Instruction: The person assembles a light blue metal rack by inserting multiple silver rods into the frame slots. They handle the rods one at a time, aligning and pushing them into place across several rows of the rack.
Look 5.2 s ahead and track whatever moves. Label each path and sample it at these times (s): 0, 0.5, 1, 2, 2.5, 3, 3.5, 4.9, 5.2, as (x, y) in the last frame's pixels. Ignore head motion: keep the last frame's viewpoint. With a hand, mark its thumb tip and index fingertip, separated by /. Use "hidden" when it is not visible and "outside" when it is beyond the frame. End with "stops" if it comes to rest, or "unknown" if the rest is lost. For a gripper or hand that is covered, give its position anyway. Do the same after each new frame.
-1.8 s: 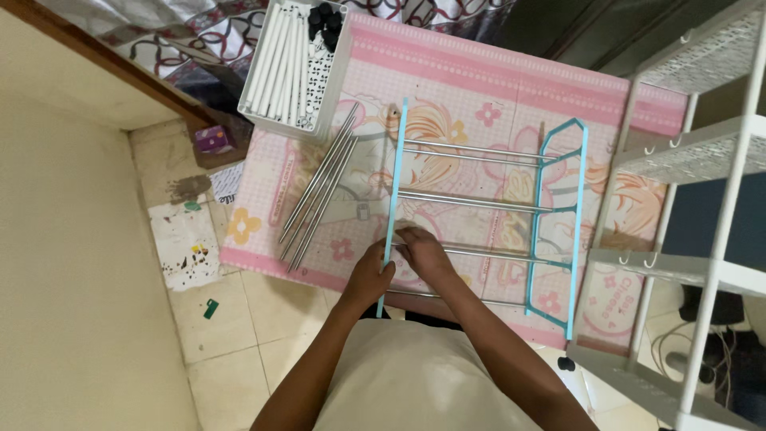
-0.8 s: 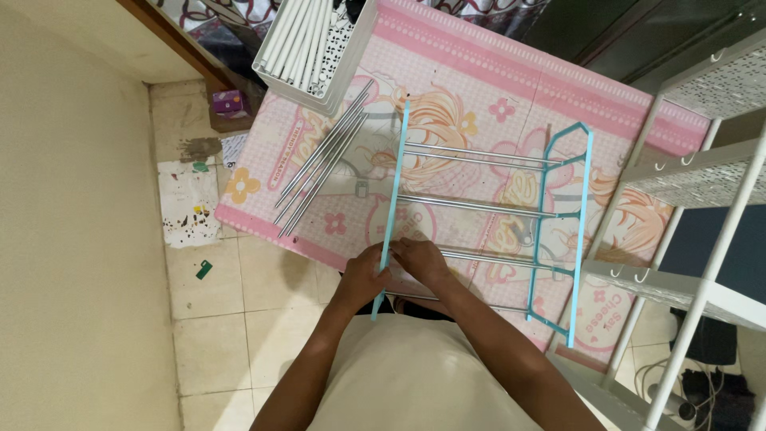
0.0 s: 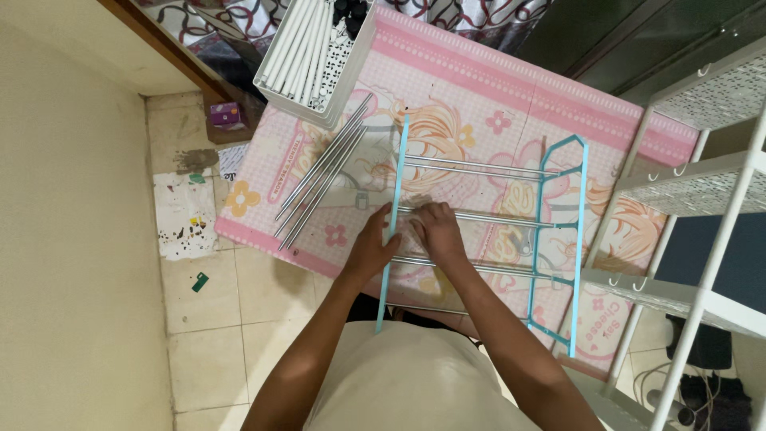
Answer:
silver metal rod: (473, 268) (473, 268) (473, 268) (473, 268) (473, 268) (463, 276) (451, 278) (479, 279) (509, 257)
left hand: (400, 238)/(390, 204) (395, 224)/(392, 190) (394, 224)/(392, 192) (393, 269)/(383, 237) (471, 290)/(483, 274) (533, 297)/(536, 291) (541, 306)/(532, 301) (581, 311)/(581, 297) (544, 278)/(556, 264)
right hand: (414, 225)/(415, 214) (400, 215)/(395, 208) (399, 216)/(398, 209) (429, 277)/(426, 266) (530, 291)/(527, 278) (587, 299)/(598, 276) (567, 310)/(580, 286) (598, 300)/(604, 293) (635, 276)/(635, 285)

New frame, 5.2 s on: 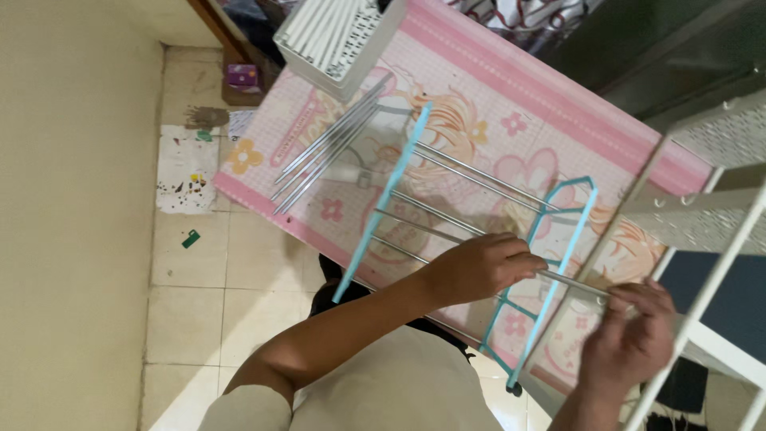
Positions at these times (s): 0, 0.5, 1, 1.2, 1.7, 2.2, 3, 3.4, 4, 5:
light blue rack with silver rods: (461, 245) (461, 245) (461, 245) (461, 245) (461, 245) (461, 245) (461, 245) (461, 245) (442, 234) (433, 240)
silver metal rod: (493, 254) (373, 171) (293, 144) (299, 147) (302, 148) (310, 150) stops
silver metal rod: (464, 225) (464, 225) (464, 225) (464, 225) (464, 225) (464, 225) (464, 225) (457, 219) (445, 222) (442, 224)
left hand: (522, 278)/(538, 266) (269, 186)/(273, 171) (219, 193)/(222, 182) (230, 197)/(232, 187) (240, 195)/(244, 184) (248, 189)/(252, 175) (418, 220)/(433, 211) (484, 242)/(495, 228) (532, 257)/(525, 255) (533, 260)/(523, 255)
right hand: (613, 292)/(612, 301) (479, 158)/(481, 159) (345, 125)/(354, 99) (349, 130)/(354, 103) (340, 128)/(358, 103) (340, 150)/(346, 129) (538, 265)/(541, 247) (556, 269)/(576, 250) (551, 271)/(570, 254) (547, 275)/(565, 257)

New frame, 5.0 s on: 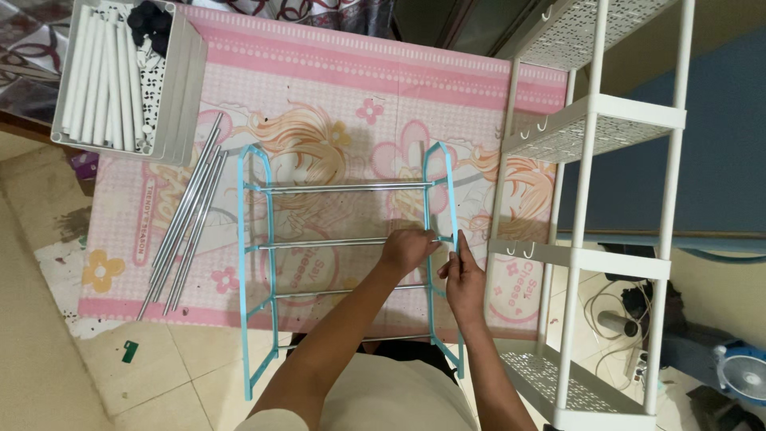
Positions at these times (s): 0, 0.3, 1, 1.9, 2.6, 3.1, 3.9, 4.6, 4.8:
light blue rack with silver rods: (349, 261) (356, 260) (359, 248) stops
silver metal rod: (349, 243) (356, 242) (360, 269) (309, 237) (171, 244) (177, 231) stops
left hand: (438, 244)/(430, 242) (440, 252)/(437, 249) (430, 269)/(434, 262) (190, 312)/(181, 299) (121, 330)/(114, 330) (127, 310)/(121, 307) (132, 289)/(129, 284) (242, 238)/(224, 213) (247, 227)/(227, 199)
right hand: (451, 256)/(460, 232) (456, 255)/(465, 231) (438, 271)/(437, 261) (416, 183)/(422, 183) (220, 190)/(206, 159) (226, 188)/(207, 157) (184, 200)/(172, 178) (299, 205)/(290, 193) (292, 204)/(282, 190)

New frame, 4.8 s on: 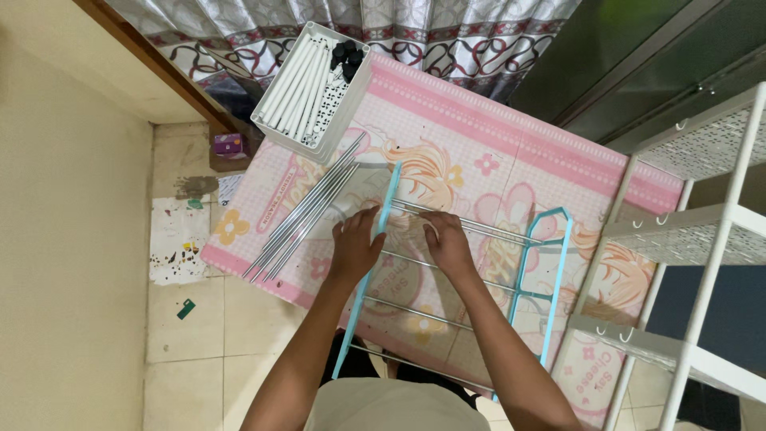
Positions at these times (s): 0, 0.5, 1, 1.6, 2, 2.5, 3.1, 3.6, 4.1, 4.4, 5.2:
light blue rack with silver rods: (455, 287) (461, 280) (461, 278) (455, 278) (458, 270) (460, 281) (442, 285) (449, 288) (453, 277) stops
silver metal rod: (467, 223) (469, 223) (473, 226) (476, 228) (479, 225) (481, 220) (467, 220) (470, 229) (476, 254) (493, 271) (444, 267)
left hand: (382, 236)/(375, 207) (386, 228)/(385, 195) (385, 227)/(387, 194) (381, 223)/(386, 190) (387, 219)/(395, 186) (460, 244)/(469, 225) (542, 259)/(542, 253) (553, 263)/(541, 260) (543, 283)/(549, 279) (550, 303)/(560, 294) (347, 281)/(353, 267)
right hand: (426, 228)/(423, 214) (400, 206)/(401, 195) (399, 197)/(400, 194) (402, 195)/(406, 192) (421, 203)/(425, 182) (565, 277)/(569, 260) (563, 287)/(584, 265) (566, 292)/(586, 273) (563, 289)/(573, 277) (590, 310)/(597, 306) (546, 262)/(550, 260)

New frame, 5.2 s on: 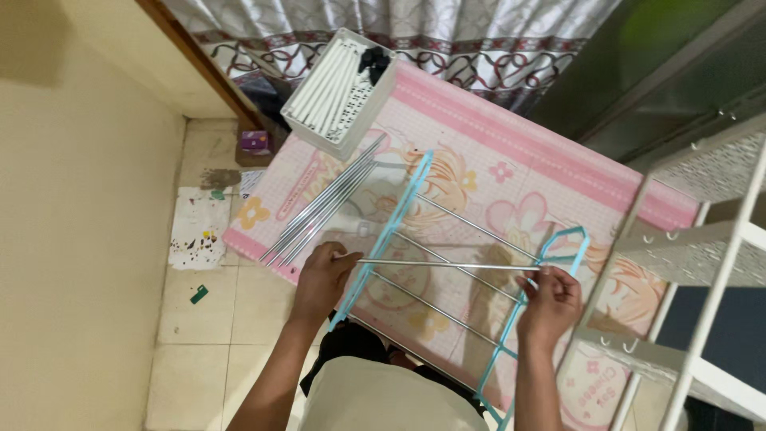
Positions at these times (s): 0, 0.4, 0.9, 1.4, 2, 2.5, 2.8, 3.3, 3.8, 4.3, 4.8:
light blue rack with silver rods: (461, 287) (461, 287) (461, 287) (461, 287) (461, 287) (461, 287) (461, 287) (448, 277) (469, 305) (483, 286) (489, 243)
silver metal rod: (448, 265) (344, 228) (294, 199) (297, 199) (313, 200) stops
left hand: (353, 267)/(359, 255) (265, 266)/(266, 255) (224, 244)/(224, 239) (235, 239)/(238, 236) (244, 238)/(249, 228) (300, 288)/(322, 274) (320, 326)/(336, 307) (340, 314)/(342, 303) (339, 300)/(346, 280) (355, 238)/(351, 196) (372, 160)/(388, 148)
right hand: (548, 271)/(552, 269) (416, 220)/(427, 195) (349, 186)/(351, 158) (343, 185)/(352, 163) (328, 197)/(340, 175) (420, 305)/(423, 286) (497, 381)/(510, 361) (483, 415)/(502, 396) (616, 411)/(650, 390) (687, 380)/(705, 358) (574, 335)/(603, 317)

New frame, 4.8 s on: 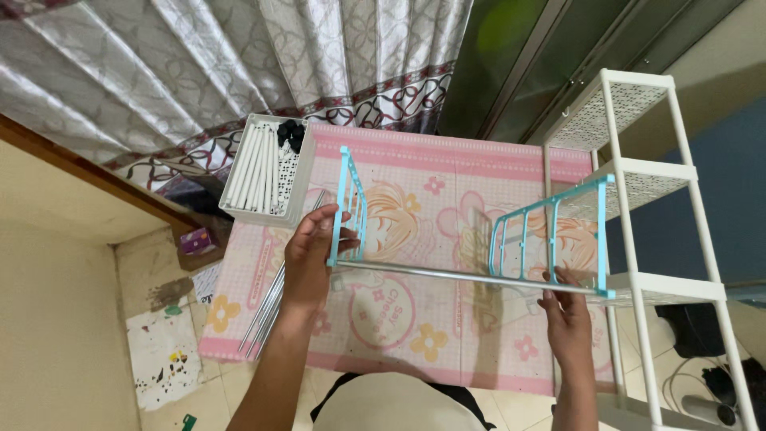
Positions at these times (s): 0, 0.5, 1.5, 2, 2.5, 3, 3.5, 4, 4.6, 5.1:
light blue rack with silver rods: (449, 249) (459, 227) (459, 264) (450, 257) (448, 264) (447, 267) (447, 266) (447, 266) (455, 263) (452, 257)
left hand: (327, 223)/(335, 207) (362, 262)/(343, 231) (377, 284)/(370, 260) (375, 292)/(366, 272) (374, 349)/(368, 327) (373, 349)/(372, 333) (370, 350)/(370, 331) (373, 349)/(369, 324) (449, 343)/(452, 322) (525, 343)/(523, 339)
right hand: (546, 293)/(559, 268) (528, 265)/(532, 250) (546, 266)/(547, 257) (525, 268)/(532, 251) (397, 337)/(392, 325) (377, 336)/(373, 330) (377, 339)/(370, 332) (379, 342)/(375, 332) (525, 323)/(519, 310) (545, 353)/(546, 333)

